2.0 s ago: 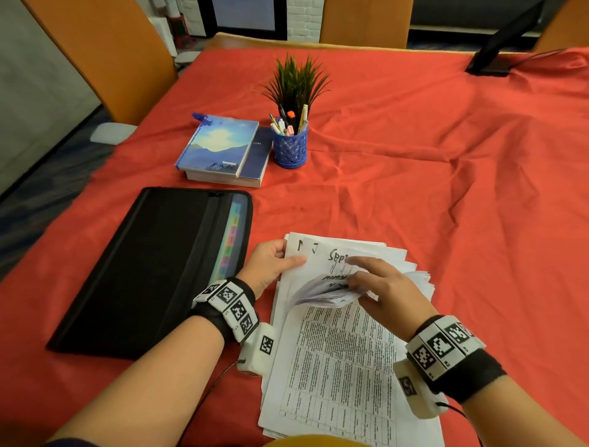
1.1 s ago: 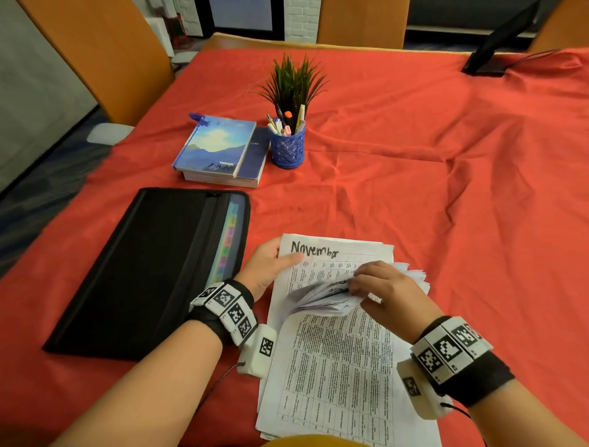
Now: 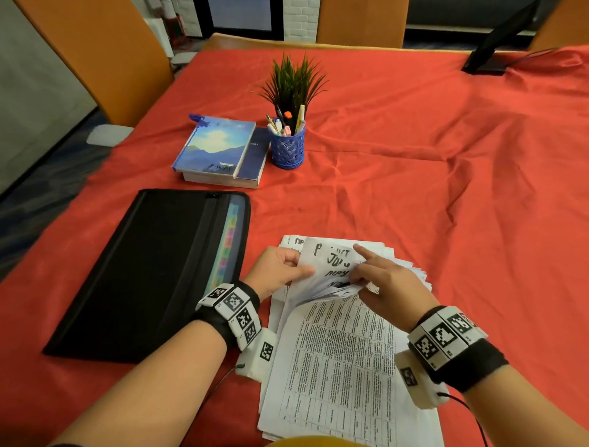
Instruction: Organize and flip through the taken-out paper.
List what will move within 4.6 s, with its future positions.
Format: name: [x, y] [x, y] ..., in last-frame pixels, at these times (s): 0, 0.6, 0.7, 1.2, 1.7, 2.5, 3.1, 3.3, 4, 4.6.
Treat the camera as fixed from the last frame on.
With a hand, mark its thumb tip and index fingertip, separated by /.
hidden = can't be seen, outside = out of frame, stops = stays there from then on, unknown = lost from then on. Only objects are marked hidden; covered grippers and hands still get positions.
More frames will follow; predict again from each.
stack of printed papers: [346, 338] [345, 339] [345, 339] [345, 338] [345, 340] [346, 341] [348, 341] [346, 340] [343, 341] [387, 374]
printed sheet headed January: hidden hidden hidden hidden hidden hidden [326, 262] [325, 261] [239, 243] [306, 335]
left hand: [310, 273]/[308, 275] [314, 266]/[320, 263] [311, 264]/[318, 266] [297, 253]/[297, 242] [311, 261]/[326, 276] [313, 271]/[311, 283] [295, 258]/[303, 263] [298, 272]/[304, 262] [196, 196]/[203, 185] [268, 263]/[275, 258]
right hand: [364, 292]/[352, 287] [362, 294]/[352, 290] [362, 296]/[352, 291] [362, 295]/[350, 285] [361, 296]/[351, 286] [362, 291]/[355, 283] [372, 298]/[360, 288] [371, 294]/[359, 286] [347, 261]/[344, 256] [351, 240]/[349, 244]

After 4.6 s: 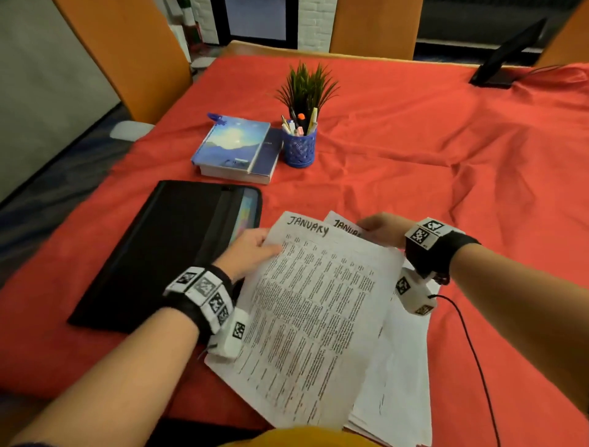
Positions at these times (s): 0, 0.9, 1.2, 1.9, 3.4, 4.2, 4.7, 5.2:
stack of printed papers: [387, 359] [354, 334] [353, 326] stops
printed sheet headed January: [311, 318] [343, 330] [350, 338] [350, 349] stops
left hand: [279, 250]/[286, 245] [316, 276]/[314, 262] [301, 254]/[316, 254] [319, 266]/[320, 250] [320, 256]/[326, 257] [319, 258]/[324, 245] [320, 271]/[324, 265] [315, 269]/[322, 260]
right hand: [357, 233]/[354, 237] [348, 256]/[345, 250] [354, 273]/[346, 258] [377, 300]/[359, 287] [373, 290]/[362, 268] [372, 293]/[361, 288] [369, 300]/[359, 291] [376, 292]/[364, 281]

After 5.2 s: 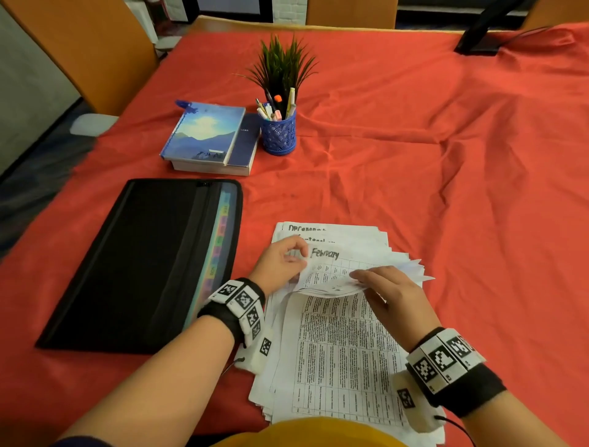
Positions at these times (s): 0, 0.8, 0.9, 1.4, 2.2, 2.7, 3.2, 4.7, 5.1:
left hand: [302, 265]/[309, 256] [317, 264]/[306, 268] [317, 261]/[298, 271] [314, 261]/[297, 277] [303, 254]/[310, 255] [304, 253]/[300, 267] [305, 259]/[309, 255] [312, 268]/[312, 254] [311, 267]/[313, 251]
right hand: [368, 287]/[355, 276] [364, 281]/[353, 273] [363, 280]/[355, 270] [366, 287]/[357, 284] [366, 275]/[355, 267] [360, 268]/[354, 256] [353, 280]/[350, 279] [352, 277]/[341, 275] [357, 283]/[342, 280]

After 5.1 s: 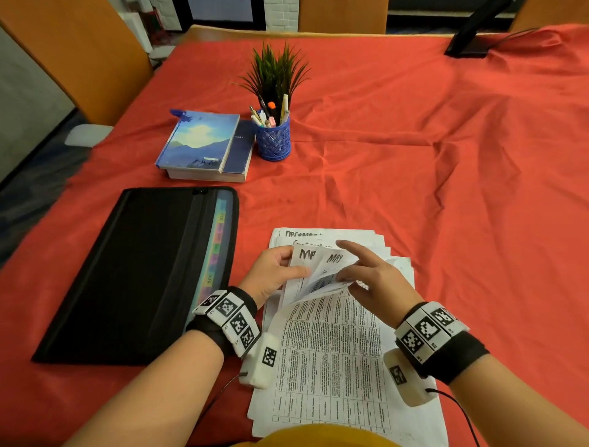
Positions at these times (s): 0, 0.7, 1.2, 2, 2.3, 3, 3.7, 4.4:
printed sheet headed January: [337, 348] [337, 347] [336, 349] [336, 349] [335, 351] [339, 347] [334, 349] [333, 311]
printed sheet headed February: hidden hidden hidden hidden hidden hidden [293, 269] [188, 248]
left hand: [308, 272]/[310, 256] [308, 273]/[305, 259] [299, 267]/[300, 242] [311, 267]/[309, 265] [306, 260]/[303, 261] [299, 269]/[301, 230] [266, 252]/[271, 253] [122, 191]/[142, 187]
right hand: [354, 287]/[339, 284] [346, 278]/[339, 273] [354, 287]/[339, 285] [348, 286]/[337, 284] [352, 283]/[341, 284] [353, 279]/[346, 241] [364, 284]/[354, 280] [344, 241]/[335, 226]

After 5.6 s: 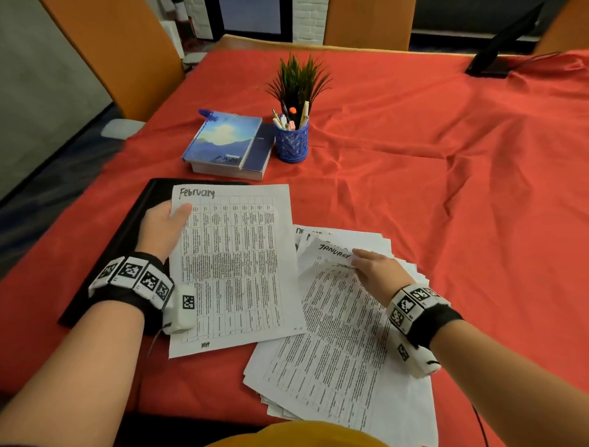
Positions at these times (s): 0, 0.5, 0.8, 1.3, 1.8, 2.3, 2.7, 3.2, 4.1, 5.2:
stack of printed papers: [345, 336] [356, 358] [356, 358] [332, 325] [326, 322] [351, 318] [342, 315] [325, 311] [328, 310] [337, 305]
printed sheet headed January: [339, 330] [440, 364] [422, 303] [342, 329] [342, 353] [361, 344] [354, 341] [344, 351] [348, 349] [353, 345]
printed sheet headed February: [235, 267] [276, 262] [315, 302] hidden hidden hidden hidden hidden hidden hidden
left hand: [188, 203]/[196, 205] [236, 194]/[243, 194] [300, 238]/[302, 242] [311, 272]/[309, 257] [314, 267]/[315, 270] [309, 260]/[310, 255] [316, 267]/[314, 252] [309, 251]/[309, 255] [317, 261]/[313, 251] [313, 259]/[313, 250]
right hand: [360, 273]/[355, 270] [463, 270]/[452, 269] [458, 224]/[449, 219] [347, 253]/[348, 245] [364, 294]/[363, 293] [367, 282]/[361, 277] [357, 277]/[351, 273] [352, 295]/[342, 289] [360, 287]/[354, 282] [368, 289]/[358, 280]

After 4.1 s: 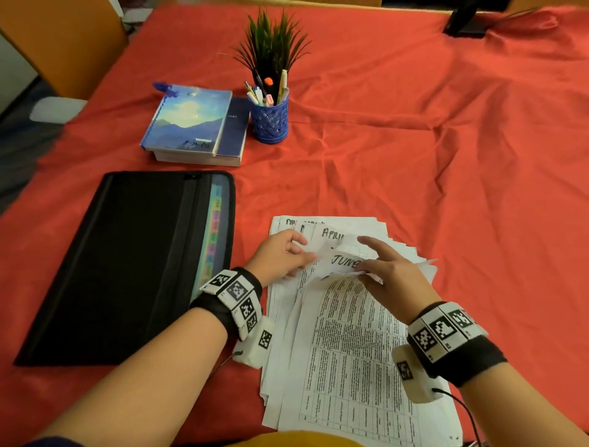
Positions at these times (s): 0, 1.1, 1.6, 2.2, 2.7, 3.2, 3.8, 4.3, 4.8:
stack of printed papers: [350, 330] [359, 322] stops
left hand: [315, 256]/[309, 246] [309, 254]/[309, 245] [315, 254]/[303, 243] [314, 252]/[313, 249] [303, 237]/[302, 231] [317, 271]/[319, 262] [311, 251]/[309, 246] [324, 244]/[329, 240] [318, 241]/[324, 252]
right hand: [363, 280]/[357, 277] [372, 282]/[361, 274] [371, 281]/[355, 278] [375, 286]/[359, 278] [361, 285]/[351, 277] [371, 285]/[358, 280] [373, 288]/[358, 283] stops

